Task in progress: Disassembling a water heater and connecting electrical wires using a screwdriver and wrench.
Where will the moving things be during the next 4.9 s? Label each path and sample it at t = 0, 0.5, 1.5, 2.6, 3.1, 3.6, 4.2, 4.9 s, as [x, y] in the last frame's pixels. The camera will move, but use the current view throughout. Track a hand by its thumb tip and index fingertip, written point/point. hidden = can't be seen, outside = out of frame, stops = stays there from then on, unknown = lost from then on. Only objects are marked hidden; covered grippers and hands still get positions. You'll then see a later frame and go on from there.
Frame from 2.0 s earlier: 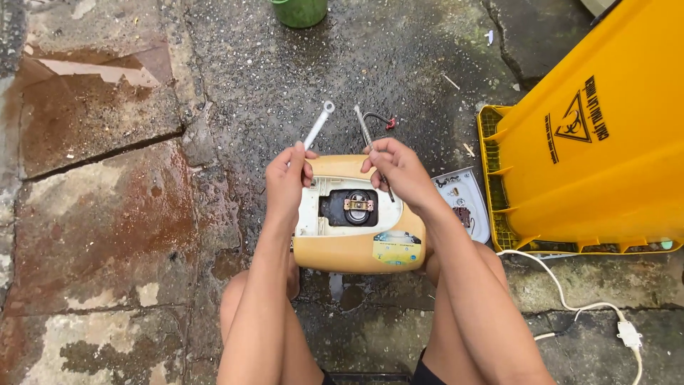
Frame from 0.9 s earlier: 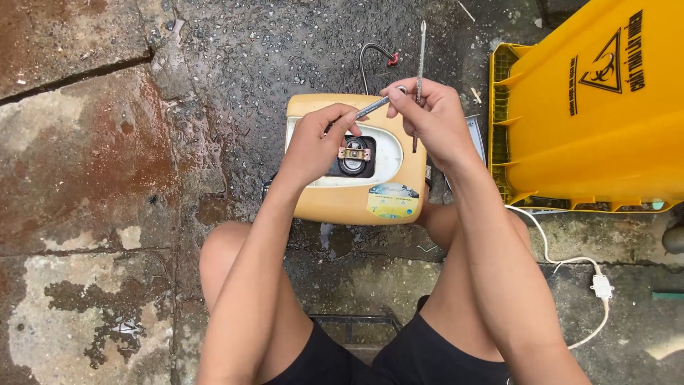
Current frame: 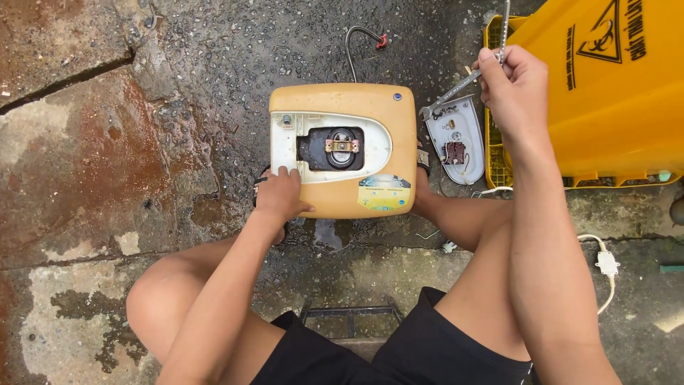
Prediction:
silver combination wrench: [458, 88] [549, 145] [424, 212] [436, 228] [436, 228] [436, 228] [436, 228] hidden
metal screwdriver shaft: [502, 48] [608, 169] [433, 225] [473, 142] [443, 60] [295, 133] [313, 92] [330, 78]
dark brown thermostat with copper wire: [455, 153] [455, 153] [455, 153] [467, 133] [435, 74] [281, 160] [298, 157] [298, 152]
left hand: [310, 209]/[289, 180] [315, 218]/[284, 200] [301, 216]/[266, 200] [303, 226]/[272, 207] [345, 145]/[332, 131] [297, 152]/[282, 139] [295, 158]/[288, 157] [294, 155]/[285, 158]
right hand: [485, 54]/[477, 69] [592, 153]/[582, 152] [422, 228]/[424, 227] [450, 153]/[467, 156] [441, 116]/[462, 81] [323, 166]/[317, 141] [325, 130]/[328, 106] [343, 113]/[346, 94]

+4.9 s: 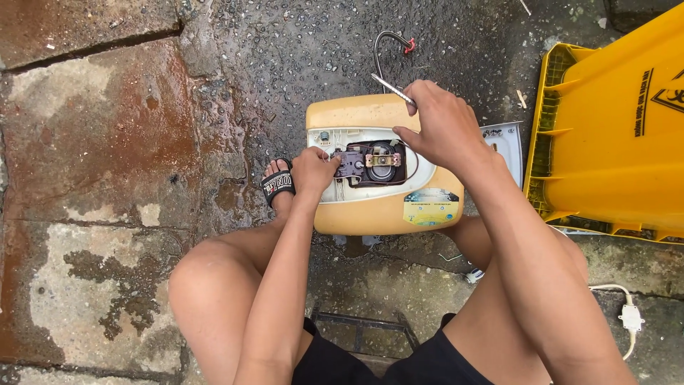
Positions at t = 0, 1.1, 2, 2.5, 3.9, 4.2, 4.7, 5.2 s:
metal screwdriver shaft: [401, 94] [401, 142] [400, 143] [398, 143] [387, 147] [385, 151] [386, 154] [461, 154]
dark brown thermostat with copper wire: [349, 164] [353, 166] [363, 163] hidden [348, 165] stops
left hand: [337, 162]/[327, 163] [343, 156]/[324, 136] [374, 143]/[377, 143] [378, 147]/[380, 146] [384, 186]/[366, 154] [384, 187]/[367, 155] [382, 187]/[364, 157] [383, 187]/[360, 155]
right hand: [408, 131]/[417, 113] [408, 153]/[403, 141] [406, 149]/[396, 141] [403, 148]/[394, 145] [403, 149]/[398, 151] [403, 151]/[397, 153] [408, 154]/[402, 155] [465, 164]/[453, 152]

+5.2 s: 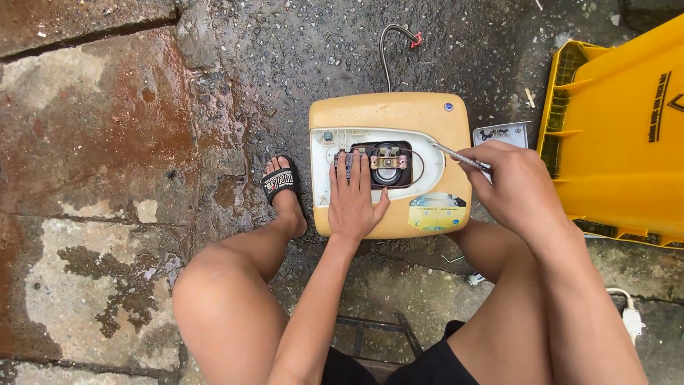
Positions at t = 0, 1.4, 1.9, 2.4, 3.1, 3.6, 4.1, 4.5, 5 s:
metal screwdriver shaft: [470, 161] [481, 137] [599, 88] [571, 151] [293, 115] [382, 88] [409, 72] [390, 75] [443, 71]
gray and black screwdriver handle: [476, 279] [476, 279] [476, 279] [476, 279] [476, 279] [489, 254] [582, 159] [521, 165] [512, 156]
left hand: [385, 190]/[362, 156] [344, 163]/[336, 155] [335, 153]/[320, 145] [484, 194]/[481, 159] [293, 102]/[301, 105] [391, 107]/[386, 89] [430, 85]/[420, 73] [418, 87]/[405, 79] [461, 128]/[453, 72]
right hand: [474, 173]/[462, 159] [485, 148]/[485, 141] [590, 107]/[581, 105] [578, 146]/[563, 138] [478, 272]/[478, 264] [473, 258]/[487, 256] [546, 146]/[527, 119] [518, 147]/[489, 130] [504, 131]/[483, 118]

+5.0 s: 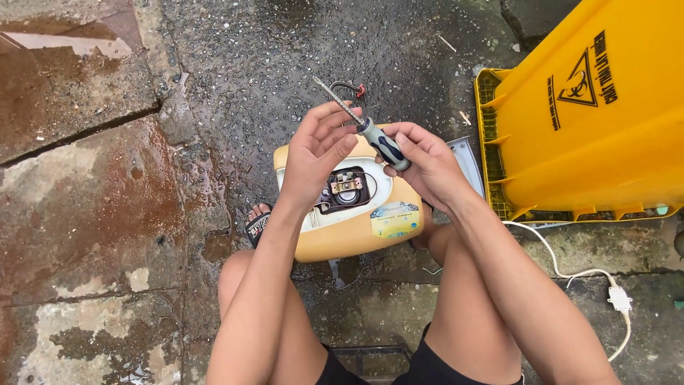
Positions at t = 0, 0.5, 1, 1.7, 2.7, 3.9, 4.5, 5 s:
metal screwdriver shaft: [340, 103] [321, 110] [323, 116] [290, 87] hidden [308, 131] [323, 154] [309, 162]
gray and black screwdriver handle: [385, 145] [375, 146] [376, 155] [336, 146] hidden [289, 180] [284, 192] [273, 193]
small metal screw: hidden hidden hidden hidden hidden [376, 110] [342, 137] [330, 150]
left hand: [357, 137]/[346, 102] [328, 111]/[334, 102] [328, 115]/[337, 116] [309, 115]/[311, 104] [187, 215]/[182, 203] [303, 156]/[311, 150] [305, 174]/[317, 163] [284, 176]/[296, 168]
right hand: [399, 137]/[385, 131] [387, 139]/[378, 133] [388, 145]/[366, 148] [381, 135]/[377, 127] [443, 167]/[444, 170] [383, 118]/[372, 105] [345, 138]/[346, 118] [336, 153]/[331, 136]

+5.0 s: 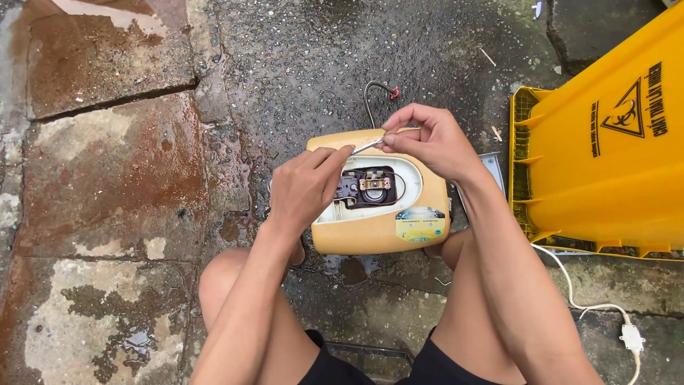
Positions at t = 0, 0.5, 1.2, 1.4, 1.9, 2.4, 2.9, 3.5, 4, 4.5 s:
metal screwdriver shaft: [366, 147] [355, 134] [345, 81] [332, 103] [332, 142] [343, 164] [343, 171] hidden hidden hidden
gray and black screwdriver handle: [336, 166] [326, 165] [355, 147] [358, 158] [388, 157] [367, 138] [340, 142] [335, 152] [339, 153] [330, 160]
small metal screw: [384, 139] [371, 117] [338, 42] [317, 70] [306, 136] hidden hidden hidden hidden hidden
left hand: [339, 156]/[350, 151] [338, 151]/[349, 139] [336, 106]/[322, 75] [301, 96]/[298, 70] [303, 135]/[305, 131] [334, 173]/[338, 173] [333, 176]/[331, 178] [321, 170]/[324, 147] [344, 167]/[340, 142] [341, 166]/[333, 142]
right hand: [390, 142]/[388, 126] [374, 130]/[377, 100] [361, 169]/[356, 149] [367, 177]/[361, 160] [397, 168]/[391, 150] [355, 136]/[366, 126] [329, 147]/[337, 135] [326, 154]/[348, 149] [337, 157]/[350, 145] [329, 164]/[333, 147]

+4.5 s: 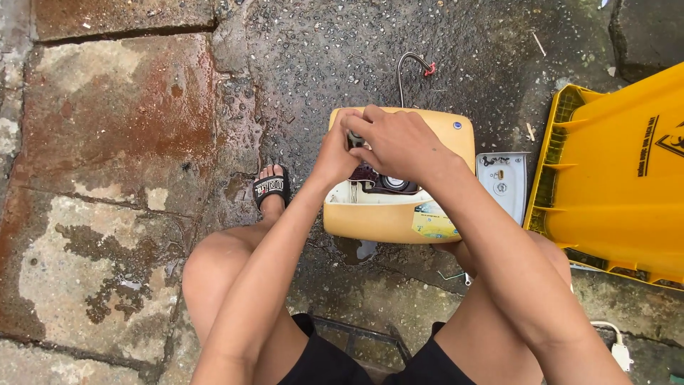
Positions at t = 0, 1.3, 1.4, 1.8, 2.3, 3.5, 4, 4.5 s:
left hand: [366, 146]/[362, 118] [374, 151]/[371, 120] [372, 152]/[370, 120] [369, 152]/[369, 122] [373, 152]/[374, 112] [365, 153]/[363, 114] [365, 153]/[361, 128] [362, 154]/[367, 141]
right hand: [356, 144]/[363, 125] [367, 132]/[381, 126] [361, 134]/[383, 127] [361, 146]/[376, 127] [363, 144]/[376, 124] [358, 141]/[380, 129] [364, 149]/[369, 130] [367, 148]/[377, 129]

